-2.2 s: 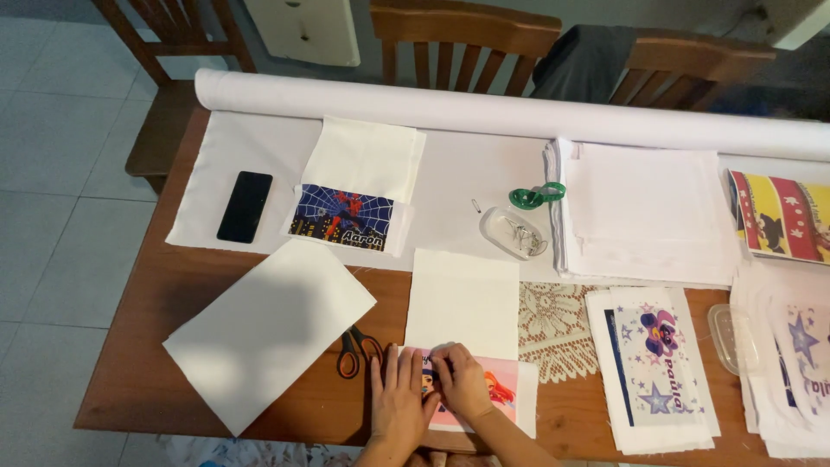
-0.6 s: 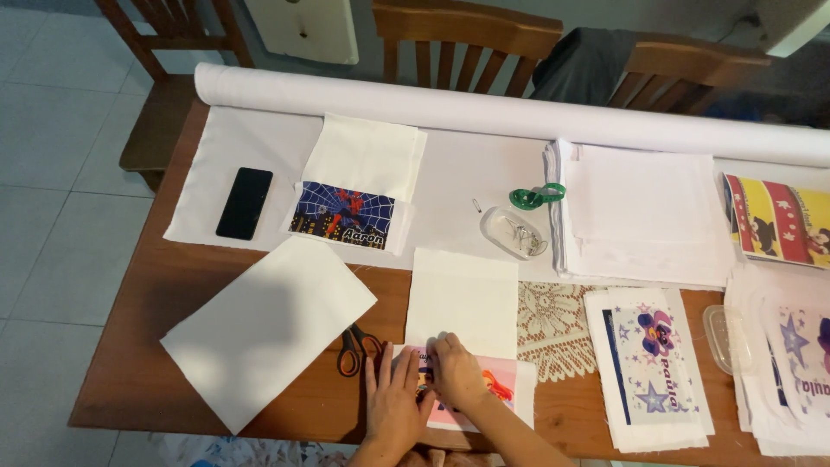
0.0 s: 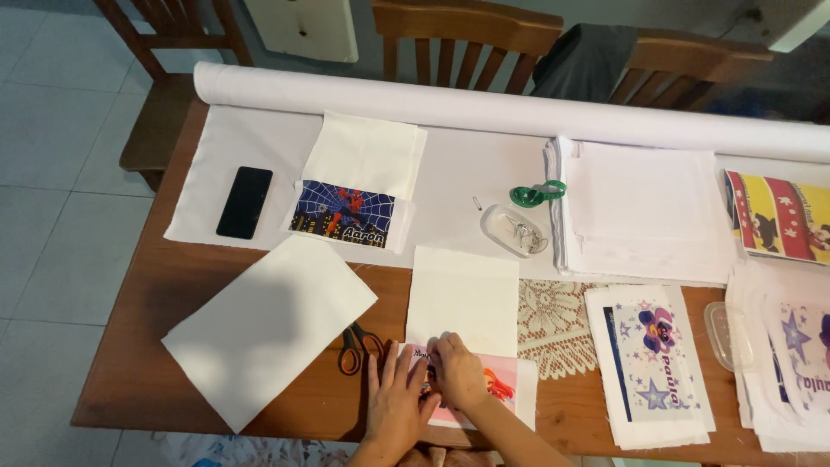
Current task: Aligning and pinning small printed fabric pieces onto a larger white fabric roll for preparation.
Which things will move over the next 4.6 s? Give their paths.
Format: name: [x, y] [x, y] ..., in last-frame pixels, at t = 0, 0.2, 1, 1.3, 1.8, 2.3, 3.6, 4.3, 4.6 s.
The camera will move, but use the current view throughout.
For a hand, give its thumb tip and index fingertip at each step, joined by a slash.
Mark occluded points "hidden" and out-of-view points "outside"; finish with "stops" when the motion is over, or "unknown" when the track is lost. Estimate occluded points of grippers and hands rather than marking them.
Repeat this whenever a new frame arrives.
small metal pin: hidden hidden hidden hidden hidden hidden hidden [513, 218] [525, 278]
left hand: [438, 394]/[424, 362] [440, 394]/[424, 361] [433, 390]/[423, 360] [431, 388]/[423, 360] [429, 389]/[421, 361] [427, 387]/[421, 361] [505, 378]/[497, 366] [501, 382]/[498, 363] [502, 401]/[502, 362]
right hand: [433, 351]/[433, 352] [431, 351]/[431, 353] [505, 355]/[509, 356] [508, 355]/[512, 356] [510, 354]/[513, 354] [514, 354]/[514, 355] [516, 229]/[523, 229] [534, 229]/[526, 230] [530, 295]/[530, 298]

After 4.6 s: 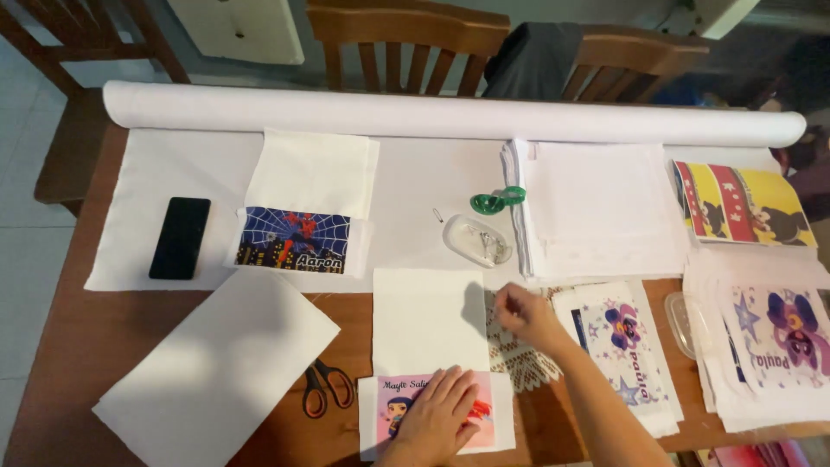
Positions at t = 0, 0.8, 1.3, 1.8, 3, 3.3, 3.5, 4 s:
small metal pin: [493, 296] [479, 373] [475, 375] [471, 382] hidden hidden hidden hidden
left hand: [480, 427]/[477, 385] [479, 426]/[474, 384] [478, 425]/[472, 385] [476, 420]/[470, 391] [441, 426]/[436, 415] [428, 439]/[424, 421] [419, 446]/[421, 425] outside/[390, 439]
right hand: [500, 313]/[499, 317] [482, 381]/[484, 381] [483, 383]/[484, 386] [479, 382]/[479, 388] [485, 246]/[486, 246] [492, 250]/[483, 251] [481, 237]/[480, 236] [426, 415]/[417, 412]

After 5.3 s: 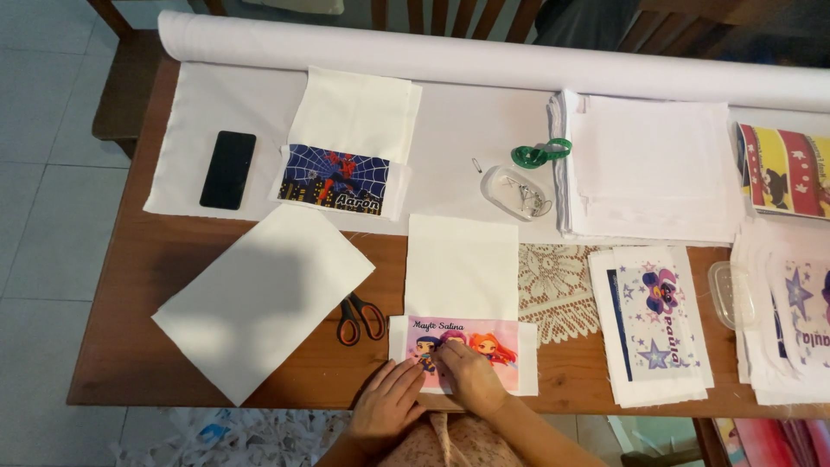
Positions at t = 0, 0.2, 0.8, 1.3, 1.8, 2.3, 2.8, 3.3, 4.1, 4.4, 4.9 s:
left hand: [426, 403]/[424, 375] [426, 402]/[424, 376] [427, 400]/[424, 376] [428, 398]/[429, 373] [428, 399]/[430, 377] [430, 401]/[433, 377] [429, 400]/[432, 378] [428, 401]/[430, 377] [458, 384]/[452, 331] [488, 384]/[490, 353] [482, 363]/[491, 348]
right hand: [440, 361]/[436, 359] [442, 363]/[432, 356] [433, 363]/[432, 359] [433, 361]/[438, 366] [434, 362]/[440, 369] [434, 364]/[441, 370] [436, 365]/[436, 371] [452, 359]/[447, 356] [507, 299]/[516, 276] [520, 199]/[519, 199] [508, 188]/[511, 202]

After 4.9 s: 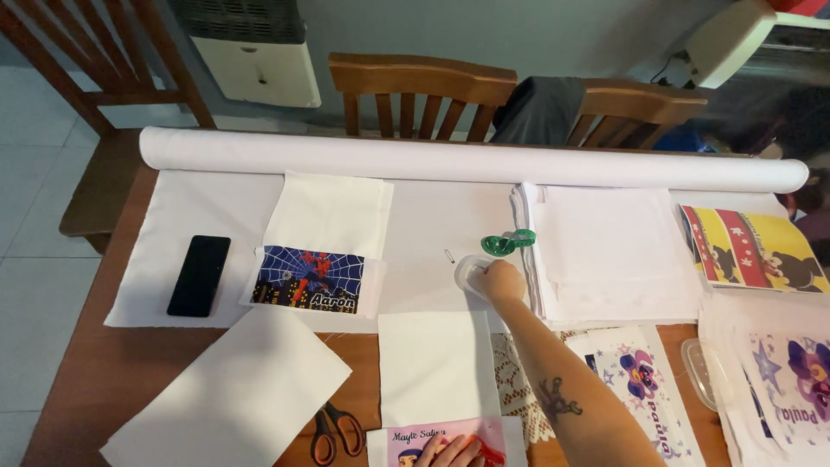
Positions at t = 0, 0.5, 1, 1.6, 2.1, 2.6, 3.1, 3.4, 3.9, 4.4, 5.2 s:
pink cartoon-print fabric piece: [446, 448] [446, 448] [446, 448] [446, 448] [446, 448] [447, 463] stops
small metal pin: hidden [497, 366] outside outside [496, 457] [488, 461] outside hidden hidden hidden hidden
left hand: outside/[480, 448] outside/[476, 449] outside outside outside outside outside outside/[467, 464] outside/[444, 449] outside outside
right hand: [482, 275]/[487, 287] [502, 381]/[500, 385] outside outside [500, 466]/[505, 461] outside/[498, 463] outside [502, 458]/[501, 445] outside/[496, 437] outside outside

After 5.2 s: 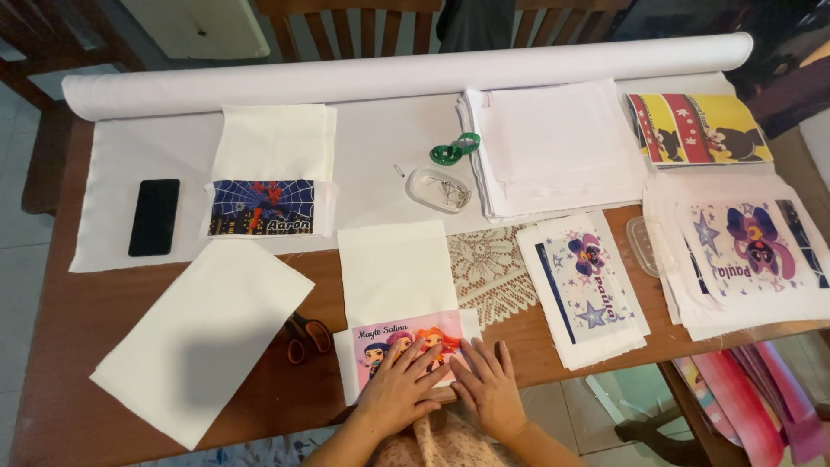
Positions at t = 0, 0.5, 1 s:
left hand: [440, 406]/[450, 363] [363, 359]/[331, 334] [369, 365]/[344, 369]
right hand: [455, 382]/[450, 359] [458, 340]/[486, 318] [449, 351]/[471, 361]

